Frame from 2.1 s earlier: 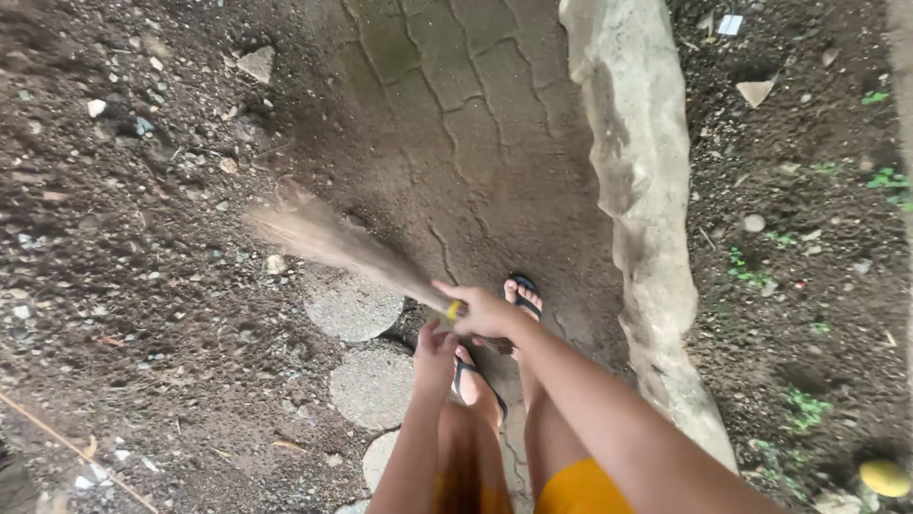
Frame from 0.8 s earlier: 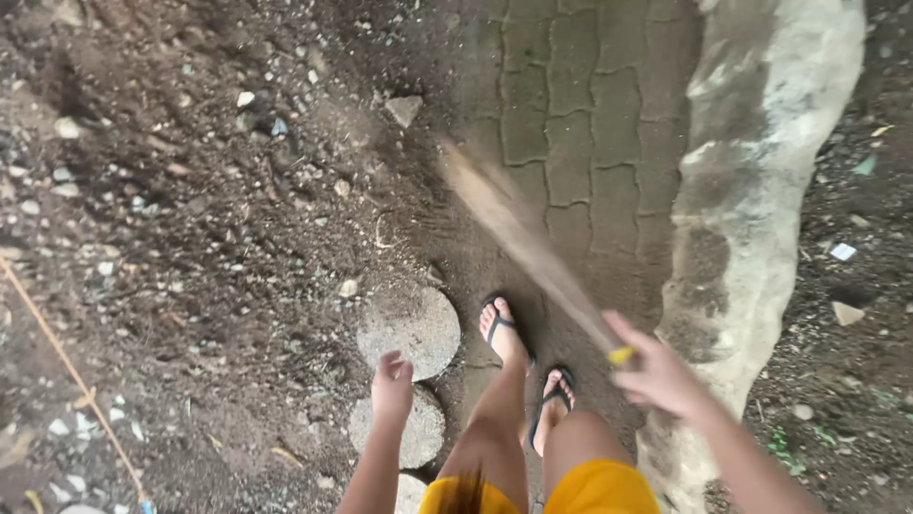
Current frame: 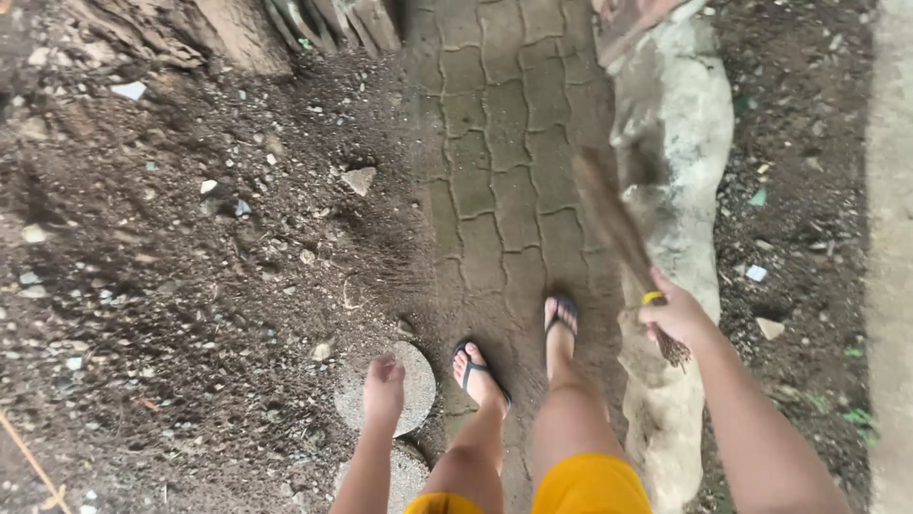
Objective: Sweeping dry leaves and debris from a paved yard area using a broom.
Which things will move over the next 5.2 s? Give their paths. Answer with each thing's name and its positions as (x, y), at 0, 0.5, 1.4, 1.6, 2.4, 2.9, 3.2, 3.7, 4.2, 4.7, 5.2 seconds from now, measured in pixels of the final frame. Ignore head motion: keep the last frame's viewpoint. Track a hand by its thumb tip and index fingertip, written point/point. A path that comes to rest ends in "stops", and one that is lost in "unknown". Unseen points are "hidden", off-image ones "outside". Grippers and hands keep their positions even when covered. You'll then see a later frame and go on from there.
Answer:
stick broom with yellow band: (628, 246) (529, 191) (510, 119) (424, 118) outside (458, 14) outside (550, 48) (487, 233) (432, 268) (483, 305)
left hand: (399, 366)/(388, 357) (459, 318)/(446, 311) (459, 220)/(451, 219) (460, 217)/(451, 216) (367, 193)/(361, 194) (449, 158)/(438, 160) (479, 171)/(470, 179) (537, 261)/(527, 270) (632, 324)/(622, 336) (666, 396)/(657, 408) (636, 417)/(626, 427)
right hand: (639, 318)/(647, 268) (605, 273)/(589, 219) (537, 184)/(525, 157) (530, 162)/(489, 128) (603, 6)/outside (558, 41)/(519, 20) (615, 43)/(612, 35) (566, 88)/(561, 83) (577, 213)/(527, 205) (503, 244)/(459, 237) (529, 289)/(497, 279)

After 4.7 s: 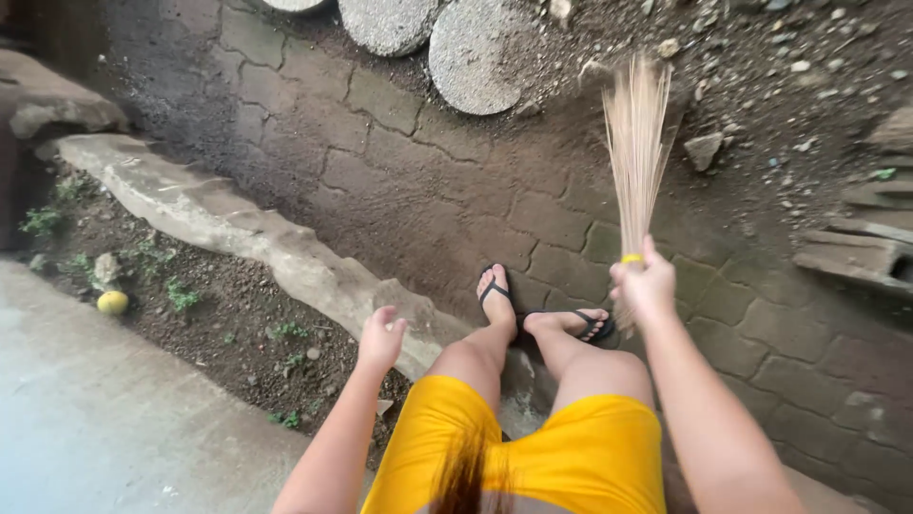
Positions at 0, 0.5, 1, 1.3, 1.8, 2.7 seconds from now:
stick broom with yellow band: (635, 193) (566, 217) (544, 250) (443, 221) (203, 151) outside
left hand: (404, 319)/(394, 304) (404, 289)/(394, 275) (412, 248)/(400, 194) (508, 265)/(524, 208) (430, 61)/(427, 25) (0, 16)/outside
right hand: (616, 271)/(644, 234) (560, 268)/(579, 242) (595, 258)/(572, 271) (541, 201)/(490, 264) (228, 50)/(273, 4) outside

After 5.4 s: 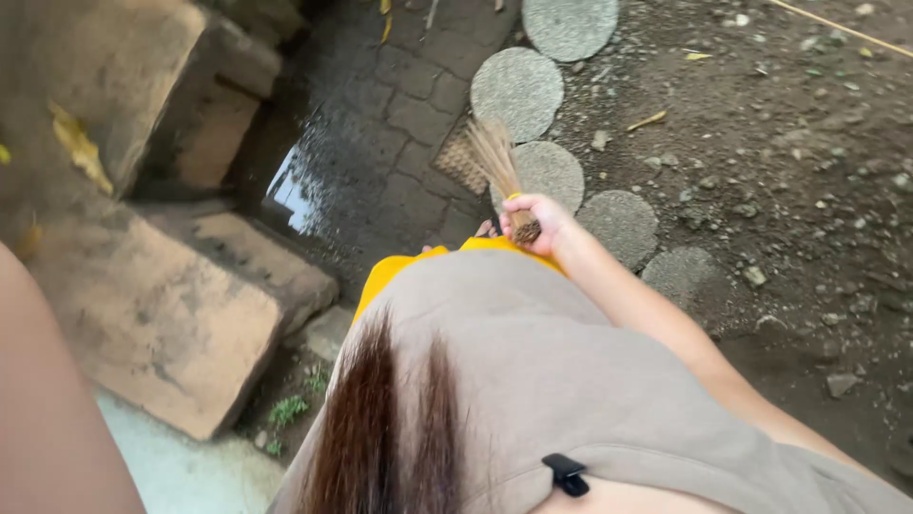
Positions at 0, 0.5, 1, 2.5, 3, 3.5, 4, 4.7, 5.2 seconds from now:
stick broom with yellow band: (504, 178) (571, 206) (462, 167) outside outside outside (129, 52) (125, 7) outside
large broad yellow leaf: (81, 147) (81, 147) (81, 147) (81, 147) (81, 147) (81, 147) (72, 48) (364, 53) (364, 53)
narrow bright yellow leaf: hidden hidden outside outside outside outside outside (404, 57) (404, 57)
right hand: (510, 203)/(512, 204) (573, 230)/(566, 232) (489, 193)/(486, 197) outside outside/(7, 150) outside (145, 85)/(168, 73) (144, 50)/(153, 36) outside

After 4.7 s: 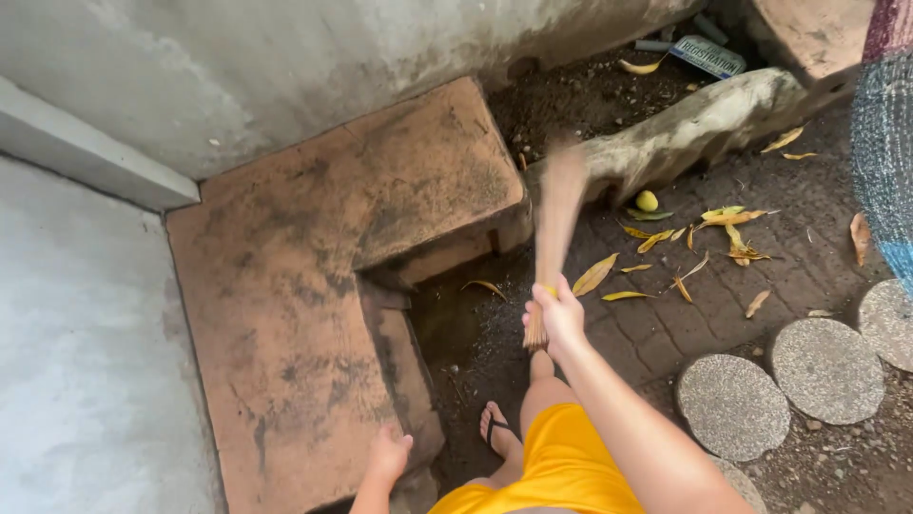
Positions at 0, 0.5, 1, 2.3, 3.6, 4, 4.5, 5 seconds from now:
stick broom with yellow band: (552, 246) (531, 167) (635, 116) outside outside outside outside outside
curved yellow leaf: (642, 67) (642, 67) (642, 67) (642, 67) (642, 67) (610, 124) hidden hidden
left hand: (409, 436)/(391, 421) (454, 333)/(434, 319) (553, 238)/(530, 224) (551, 104)/(537, 101) (566, 94)/(554, 95) (583, 83)/(572, 82) (561, 94)/(550, 94) (568, 90)/(556, 90)
right hand: (542, 282)/(551, 271) (534, 191)/(530, 193) (645, 142)/(635, 143) outside outside outside outside outside

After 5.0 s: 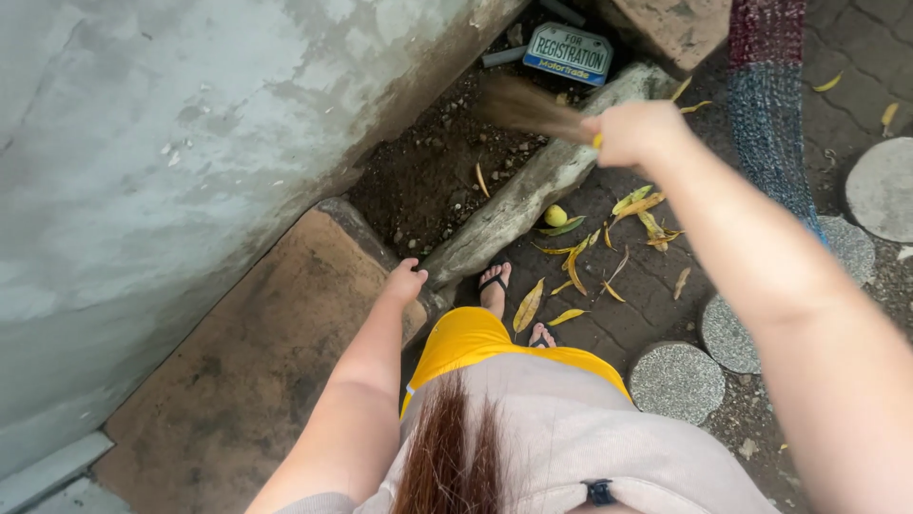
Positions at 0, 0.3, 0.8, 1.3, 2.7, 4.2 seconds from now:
stick broom with yellow band: (549, 117) (551, 180) (583, 190) (621, 302) (535, 426) (480, 496)
left hand: (423, 271)/(412, 260) (424, 276)/(413, 264) (430, 286)/(420, 272) (433, 351)/(419, 337) outside outside
right hand: (612, 155)/(585, 130) (623, 181)/(602, 177) (664, 237)/(630, 207) (681, 375)/(673, 326) (530, 447)/(535, 440) outside/(502, 511)

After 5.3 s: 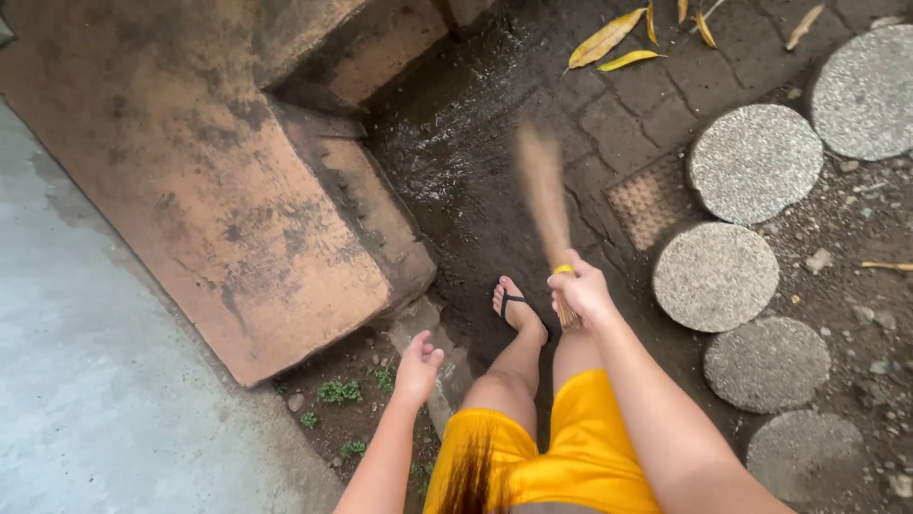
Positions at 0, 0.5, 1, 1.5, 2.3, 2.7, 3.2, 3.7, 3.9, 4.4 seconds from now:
stick broom with yellow band: (551, 226) (536, 253) (767, 133) outside outside outside outside outside outside outside
slender tan dry leaf: (887, 266) (887, 266) (887, 266) (887, 266) (887, 266) outside outside outside outside hidden
left hand: (441, 351)/(427, 331) (457, 333)/(442, 311) (506, 281)/(484, 259) (762, 96)/(742, 72) outside outside outside outside outside outside
right hand: (539, 285)/(542, 261) (564, 296)/(553, 280) (790, 181)/(791, 164) outside outside outside outside outside outside outside

